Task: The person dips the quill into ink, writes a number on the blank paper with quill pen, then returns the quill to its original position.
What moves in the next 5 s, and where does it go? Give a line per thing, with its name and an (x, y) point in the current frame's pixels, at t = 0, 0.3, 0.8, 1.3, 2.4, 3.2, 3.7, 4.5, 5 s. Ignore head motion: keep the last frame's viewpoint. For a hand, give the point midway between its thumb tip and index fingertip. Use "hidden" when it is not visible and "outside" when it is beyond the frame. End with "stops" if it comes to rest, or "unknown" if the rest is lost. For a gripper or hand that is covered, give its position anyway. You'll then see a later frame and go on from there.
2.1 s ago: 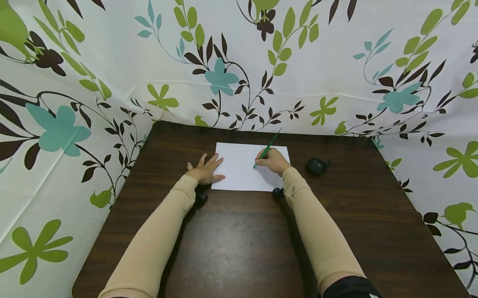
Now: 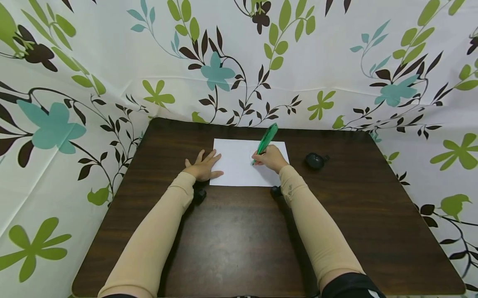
green feather quill pen: (265, 143) (265, 144) (266, 143) (267, 143) (270, 143) (272, 142) stops
right hand: (251, 157) (252, 158) (254, 159) (254, 160) (258, 161) (260, 161) (261, 161) stops

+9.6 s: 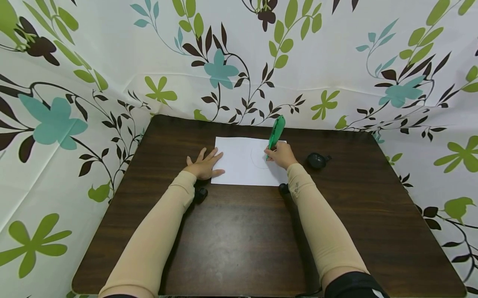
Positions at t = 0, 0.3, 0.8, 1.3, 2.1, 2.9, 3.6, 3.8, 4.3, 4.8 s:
green feather quill pen: (275, 137) (274, 136) (273, 136) (272, 136) (268, 135) (265, 135) (263, 135) (263, 135) (261, 136) (259, 138)
right hand: (265, 152) (264, 151) (263, 151) (261, 151) (258, 150) (255, 150) (254, 150) (253, 150) (250, 151) (248, 153)

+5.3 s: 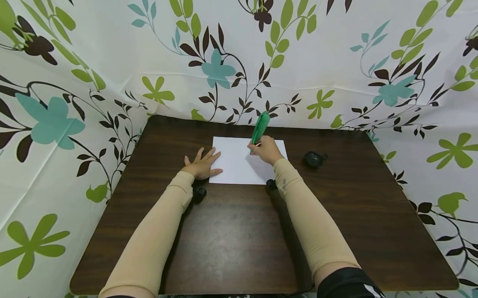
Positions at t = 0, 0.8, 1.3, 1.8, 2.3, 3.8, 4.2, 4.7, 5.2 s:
green feather quill pen: (258, 132) (265, 133) (272, 138) (276, 142) (273, 152) (278, 160) (284, 161) (291, 160) (301, 150)
right hand: (246, 146) (255, 148) (263, 149) (265, 144) (266, 143) (270, 143) (276, 141) (285, 143) (300, 147)

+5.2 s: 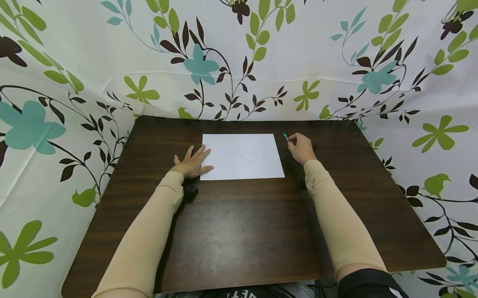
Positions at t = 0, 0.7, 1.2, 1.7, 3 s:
green feather quill pen: (290, 143) (306, 146) (318, 149) (316, 151) (316, 152)
right hand: (289, 140) (308, 145) (321, 149) (318, 153) (318, 154)

